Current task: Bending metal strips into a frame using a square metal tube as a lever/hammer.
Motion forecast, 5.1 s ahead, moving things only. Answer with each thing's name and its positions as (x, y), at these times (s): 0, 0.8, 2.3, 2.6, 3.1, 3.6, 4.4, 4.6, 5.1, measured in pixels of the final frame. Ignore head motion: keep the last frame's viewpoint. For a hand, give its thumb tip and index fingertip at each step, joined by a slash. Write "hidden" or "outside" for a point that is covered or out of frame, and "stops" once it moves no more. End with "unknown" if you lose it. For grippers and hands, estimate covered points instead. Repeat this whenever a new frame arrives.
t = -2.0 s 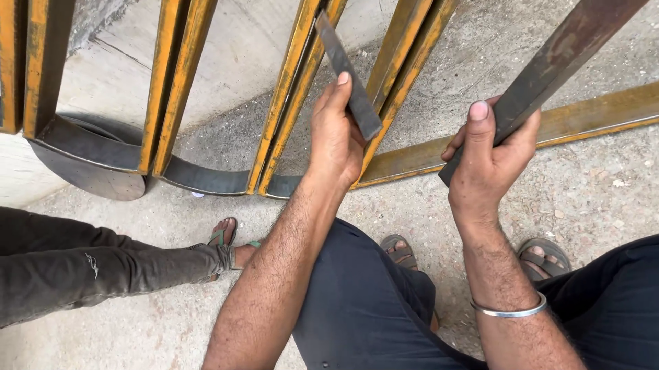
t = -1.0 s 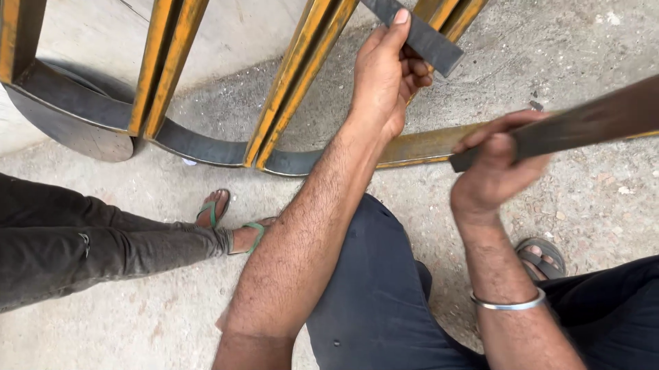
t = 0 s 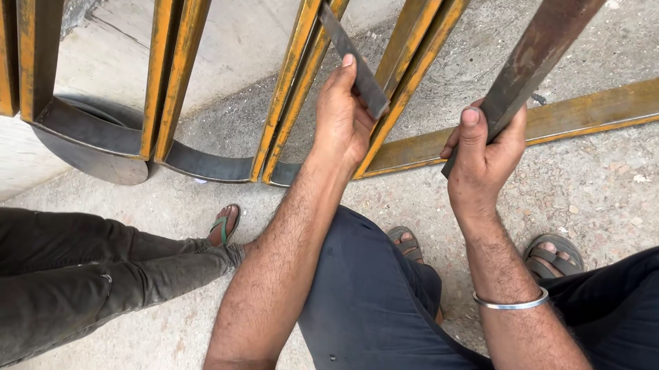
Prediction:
flat dark metal strip: (353, 62) (367, 64) (347, 55) (339, 51) (345, 75) (383, 43) (380, 56) (391, 45) (388, 43)
rusty square metal tube: (527, 67) (513, 73) (374, 128) (366, 123) (548, 76) (525, 69) (534, 86) (539, 87) (556, 73)
left hand: (348, 59)/(363, 61) (363, 64)/(381, 69) (347, 65)/(356, 75) (337, 65)/(348, 70) (339, 75)/(350, 101) (383, 38)/(394, 63) (381, 50)/(395, 67) (401, 45)/(408, 51) (389, 39)/(405, 46)
right hand: (474, 109)/(479, 111) (464, 116)/(469, 116) (378, 166)/(397, 163) (376, 159)/(395, 155) (487, 103)/(495, 105) (459, 120)/(466, 124) (453, 133)/(467, 129) (462, 125)/(469, 132) (468, 120)/(476, 124)

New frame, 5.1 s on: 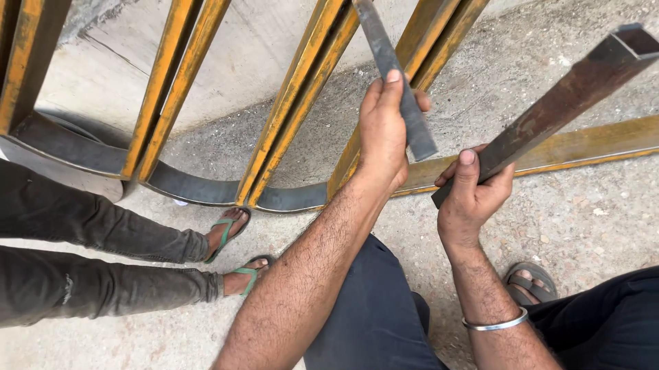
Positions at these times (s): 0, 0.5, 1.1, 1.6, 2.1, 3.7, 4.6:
flat dark metal strip: (394, 77) (389, 69) (384, 55) (389, 53) (357, 52) (400, 55) (332, 92)
rusty square metal tube: (546, 113) (522, 126) (453, 120) (527, 124) outside outside (436, 201)
left hand: (396, 73)/(409, 80) (391, 62)/(402, 79) (383, 40)/(397, 53) (380, 28)/(396, 44) (361, 59)/(362, 2) (429, 39)/(430, 2) (358, 111)/(359, 100)
right hand: (468, 151)/(474, 154) (460, 162)/(468, 162) (429, 156)/(448, 158) (448, 156)/(463, 162) (444, 81)/(468, 50) (511, 94)/(502, 81) (470, 236)/(493, 197)

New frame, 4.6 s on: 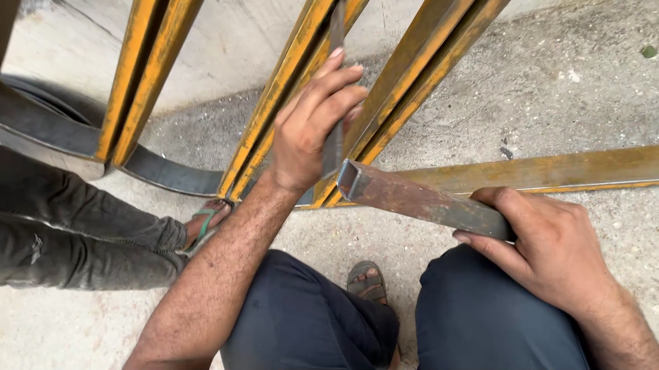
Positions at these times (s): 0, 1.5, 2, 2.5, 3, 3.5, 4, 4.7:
flat dark metal strip: (336, 82) (387, 86) (406, 59) (374, 60) (352, 36) (364, 74) (364, 74) (389, 59)
rusty square metal tube: (427, 202) (487, 162) (470, 176) (418, 123) (403, 90) (442, 106) (456, 116) (473, 148)
left hand: (359, 104)/(362, 93) (396, 62)/(391, 48) (418, 43)/(416, 10) (383, 43)/(390, 23) (363, 57)/(358, 13) (360, 78)/(370, 33) (350, 75)/(361, 30) (367, 50)/(373, 9)
right hand: (457, 240)/(483, 203) (485, 219)/(512, 189) (473, 139)/(488, 137) (456, 142)/(467, 126) (437, 129)/(458, 112) (454, 155)/(483, 136) (466, 163)/(496, 144) (476, 152)/(502, 141)

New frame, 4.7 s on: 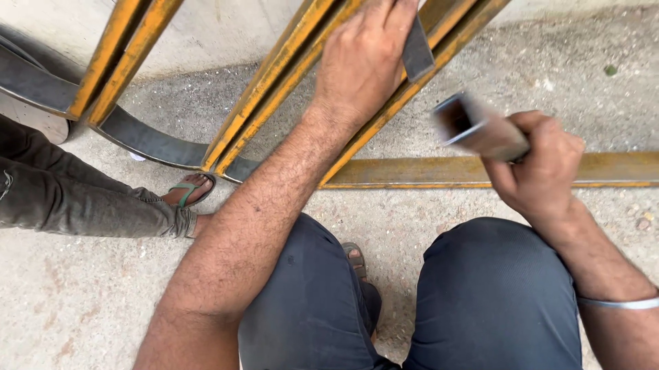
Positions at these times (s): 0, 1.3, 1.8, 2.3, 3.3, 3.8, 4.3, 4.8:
flat dark metal strip: (415, 41) (345, 55) (302, 17) (376, 72) hidden hidden hidden (390, 26)
rusty square metal tube: (486, 134) (509, 82) (510, 77) (512, 82) (520, 73) (556, 64) (538, 27) (618, 62)
left hand: (393, 31)/outside (365, 64)/(359, 38) outside (408, 73)/(409, 46) unknown
right hand: (488, 138)/(514, 128) (503, 129)/(539, 119) (508, 126)/(543, 123) (511, 129)/(547, 121) (510, 124)/(550, 124) (517, 76)/(546, 46) (502, 49)/(530, 39) outside/(617, 9)

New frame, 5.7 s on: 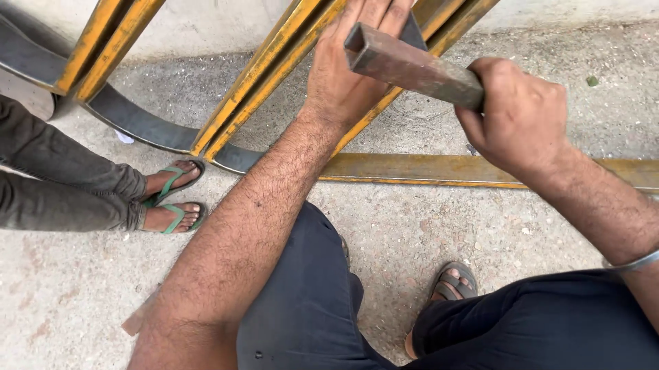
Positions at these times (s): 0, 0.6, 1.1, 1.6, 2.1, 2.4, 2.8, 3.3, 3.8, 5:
flat dark metal strip: (412, 29) (406, 41) (383, 28) (388, 30) (397, 40) (394, 45) (397, 50) (409, 50) (406, 45) (374, 51)
rusty square metal tube: (422, 72) (419, 99) (410, 213) (376, 160) (385, 150) (387, 152) (385, 155) (387, 150) (405, 96) (377, 149)
left hand: (401, 52)/outside (399, 50)/outside (362, 40)/outside (377, 45)/outside (375, 48)/outside (370, 51)/outside (379, 53)/(396, 0) (389, 48)/outside (391, 52)/outside (388, 63)/(393, 14)
right hand: (462, 96)/(478, 77) (454, 104)/(475, 102) (437, 146)/(472, 134) (432, 153)/(444, 137) (443, 147)/(459, 131) (443, 149)/(458, 136) (440, 148)/(454, 136) (437, 149)/(448, 133) (458, 116)/(470, 101) (443, 170)/(459, 146)

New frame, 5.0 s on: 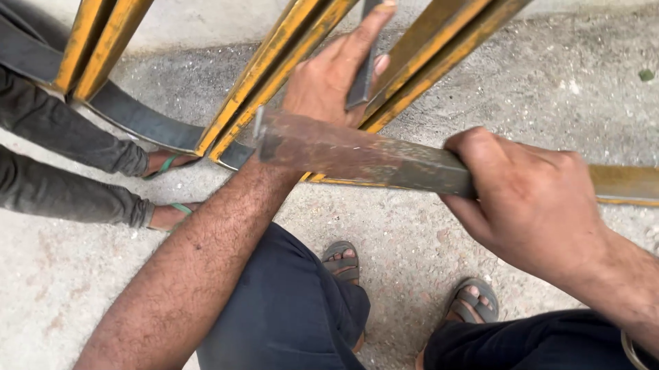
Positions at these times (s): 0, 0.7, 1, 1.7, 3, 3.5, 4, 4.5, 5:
flat dark metal strip: (366, 51) (365, 47) (369, 44) (363, 39) (354, 63) (355, 52) (307, 75) (251, 101) (341, 57)
rusty square metal tube: (371, 159) (381, 166) (377, 162) (359, 106) (376, 115) (353, 181) (363, 87) (300, 177) (330, 170)
left hand: (382, 65)/(384, 10) (370, 80)/(376, 12) (372, 72)/(378, 9) (365, 54)/outside (376, 93)/(352, 9) (336, 37)/outside unknown
right hand: (443, 183)/(461, 157) (439, 188)/(448, 152) (435, 187)/(445, 154) (424, 134)/(443, 127) (428, 152)/(437, 127) (402, 167)/(407, 152) (428, 125)/(437, 106) (367, 182)/(377, 164) (396, 185)/(400, 157)

